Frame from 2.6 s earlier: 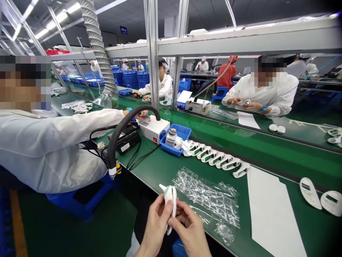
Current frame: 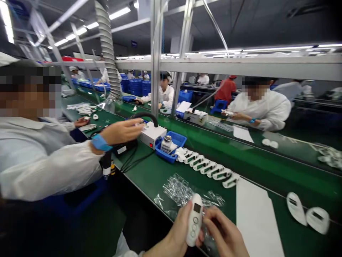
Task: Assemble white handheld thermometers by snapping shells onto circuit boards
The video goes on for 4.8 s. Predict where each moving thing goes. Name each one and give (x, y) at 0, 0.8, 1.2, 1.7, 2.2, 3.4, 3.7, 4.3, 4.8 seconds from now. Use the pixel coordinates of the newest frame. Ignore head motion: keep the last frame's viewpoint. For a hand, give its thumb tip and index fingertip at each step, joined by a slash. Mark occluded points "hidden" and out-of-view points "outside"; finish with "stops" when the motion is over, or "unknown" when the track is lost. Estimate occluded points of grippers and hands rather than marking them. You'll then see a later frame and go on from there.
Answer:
white handheld thermometer: (194, 220) (194, 223) (193, 222) (190, 219) (199, 218) (211, 133) stops
thermometer body with green circuit board: (231, 181) (231, 181) (231, 181) (231, 181) (231, 181) (235, 179) (247, 189) (188, 215) (187, 214)
left hand: (190, 196)/(207, 222) (190, 204)/(201, 232) (189, 204)/(201, 231) (196, 212)/(200, 222) (198, 215)/(202, 225) (193, 203)/(194, 204) unknown
right hand: (207, 223)/(208, 233) (199, 210)/(201, 221) (198, 210)/(200, 220) (197, 209)/(196, 216) (202, 219)/(192, 203) (239, 184)/(233, 184) (249, 194)/(251, 198) (203, 218)/(200, 218) (194, 221)/(190, 225)

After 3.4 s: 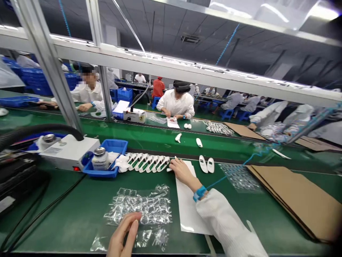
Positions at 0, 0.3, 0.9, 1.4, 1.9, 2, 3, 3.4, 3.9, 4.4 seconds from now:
thermometer body with green circuit board: (172, 166) (176, 175) (136, 239) (135, 237) (132, 239) (132, 238) (116, 228) (113, 226) (124, 229) (136, 233)
white oval thermometer front shell: (203, 163) (203, 163) (203, 163) (203, 163) (203, 163) (203, 163) (203, 163) (203, 163) (204, 164) (181, 201)
right hand: (175, 168)/(172, 170) (179, 177)/(181, 180) (149, 230)/(148, 231) (141, 242)/(138, 251) (141, 238)/(137, 239) (138, 242)/(134, 243) (166, 190)/(166, 194) (170, 181)/(168, 185) (201, 157)/(201, 156) (180, 181)/(176, 175)

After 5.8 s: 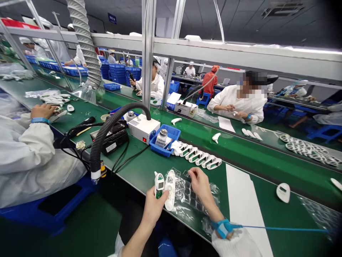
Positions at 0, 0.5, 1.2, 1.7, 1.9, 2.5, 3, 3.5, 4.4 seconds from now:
thermometer body with green circuit board: (159, 187) (163, 193) (164, 196) (134, 206) (101, 202) (89, 208) (83, 212) (102, 220) (124, 220)
white oval thermometer front shell: (170, 190) (176, 199) (175, 203) (144, 207) (130, 206) (90, 205) (85, 210) (115, 222) (122, 226)
small clear display lens: (186, 173) (177, 183) (177, 188) hidden hidden hidden hidden hidden hidden
left hand: (170, 190)/(167, 193) (173, 197)/(172, 198) (173, 200)/(171, 202) (136, 203)/(142, 205) (92, 193)/(111, 194) (80, 197)/(98, 200) (71, 202)/(92, 202) (94, 205)/(111, 201) (129, 214)/(131, 204)
right hand: (190, 171)/(190, 175) (181, 182)/(181, 189) (177, 190)/(184, 195) (147, 201)/(145, 205) (138, 197)/(136, 197) (102, 189)/(98, 202) (99, 191)/(94, 203) (131, 208)/(121, 212) (127, 231)/(126, 211)

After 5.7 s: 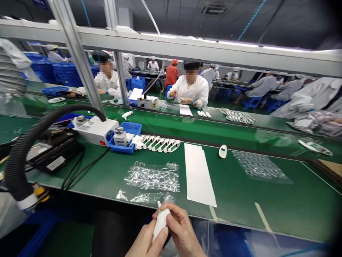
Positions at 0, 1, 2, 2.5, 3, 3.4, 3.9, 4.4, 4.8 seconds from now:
thermometer body with green circuit board: (161, 223) (209, 173) (171, 184) (167, 184) (166, 186) (164, 186) (165, 183) (183, 151) (194, 119)
white oval thermometer front shell: hidden (213, 174) (171, 184) (168, 185) (167, 187) (164, 187) (166, 184) (183, 152) (194, 119)
left hand: (169, 225)/(168, 213) (203, 187)/(201, 189) (168, 180)/(179, 197) (167, 180)/(179, 198) (166, 180)/(178, 198) (166, 180)/(176, 201) (169, 187)/(173, 194) (165, 168)/(167, 165) (175, 146)/(177, 144)
right hand: (166, 215)/(159, 209) (210, 191)/(212, 195) (177, 183)/(179, 191) (176, 182)/(178, 189) (176, 183)/(177, 190) (175, 183)/(175, 190) (171, 186)/(169, 179) (190, 148)/(188, 151) (195, 136)/(195, 134)

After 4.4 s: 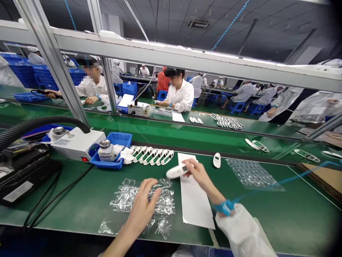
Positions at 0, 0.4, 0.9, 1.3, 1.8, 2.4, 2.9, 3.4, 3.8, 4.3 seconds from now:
thermometer body with green circuit board: (177, 171) (93, 139) stops
white oval thermometer front shell: (177, 172) (93, 139) stops
thermometer body with green circuit board: (167, 158) (170, 155) (175, 159) (165, 174) (142, 189) (129, 214) (125, 219) (106, 207) (107, 208) (104, 218)
white oval thermometer front shell: (217, 160) (217, 160) (217, 160) (217, 160) (217, 160) (212, 159) (138, 221) (116, 207) (115, 209) (112, 224)
small clear display lens: hidden hidden hidden hidden hidden hidden hidden (132, 182) (130, 179) (116, 196)
left hand: (159, 189)/(160, 183) (169, 158)/(171, 155) (174, 160)/(172, 164) (167, 178)/(162, 181) (148, 187)/(145, 184) (140, 205)/(138, 208) (136, 217)/(136, 219) (112, 208)/(114, 210) (111, 210)/(114, 210) (109, 221)/(111, 221)
right hand: (185, 161)/(182, 163) (189, 145)/(189, 143) (183, 160)/(182, 158) (171, 170)/(172, 174) (170, 176)/(170, 176) (213, 157)/(214, 155) (141, 197)/(139, 194) (135, 180)/(138, 183) (131, 176)/(135, 181) (116, 199)/(122, 203)

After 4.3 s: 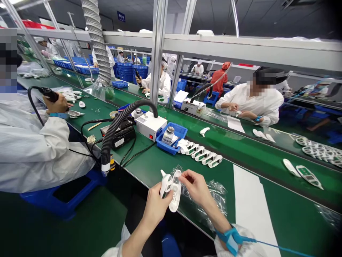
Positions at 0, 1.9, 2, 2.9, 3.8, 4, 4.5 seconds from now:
thermometer body with green circuit board: (166, 185) (100, 196) (92, 196) (107, 209) (156, 207) (167, 212) (235, 250)
white oval thermometer front shell: (175, 193) (111, 191) (113, 193) (132, 212) (161, 210) (172, 215) (207, 217)
left hand: (173, 189)/(173, 190) (93, 184)/(107, 191) (85, 185)/(101, 189) (103, 197)/(116, 193) (162, 203)/(163, 199) (175, 210)/(176, 205) unknown
right hand: (179, 176)/(181, 181) (113, 179)/(108, 189) unknown

